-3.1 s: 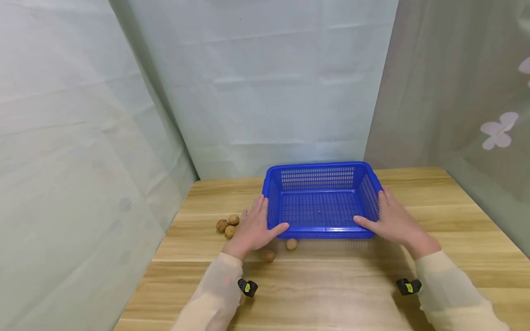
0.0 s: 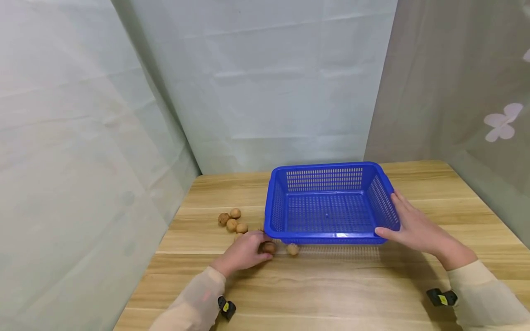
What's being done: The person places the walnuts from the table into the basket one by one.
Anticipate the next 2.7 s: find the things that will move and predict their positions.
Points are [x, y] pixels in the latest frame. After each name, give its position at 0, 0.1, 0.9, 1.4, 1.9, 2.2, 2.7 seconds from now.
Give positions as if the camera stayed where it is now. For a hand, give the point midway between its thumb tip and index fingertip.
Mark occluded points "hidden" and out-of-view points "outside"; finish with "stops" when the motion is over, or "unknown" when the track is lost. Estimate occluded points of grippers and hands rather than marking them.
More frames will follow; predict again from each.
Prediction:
light brown walnut: [269, 247] [270, 247] [260, 239] [257, 213] [292, 181] [303, 173] [313, 168]
left hand: [265, 251] [265, 251] [255, 241] [252, 215] [286, 184] [297, 175] [308, 169]

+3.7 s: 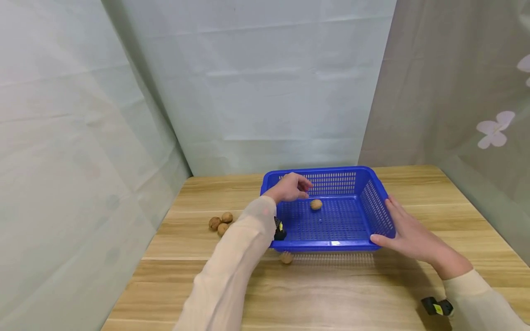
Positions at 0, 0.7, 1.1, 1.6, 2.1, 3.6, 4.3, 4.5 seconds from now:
pale walnut: [287, 257] [287, 257] [287, 257] [287, 257] [287, 257] [312, 276] [313, 281] [314, 282]
left hand: [302, 192] [293, 192] [262, 230] [264, 265] [273, 264] [305, 281] [310, 288] [310, 289]

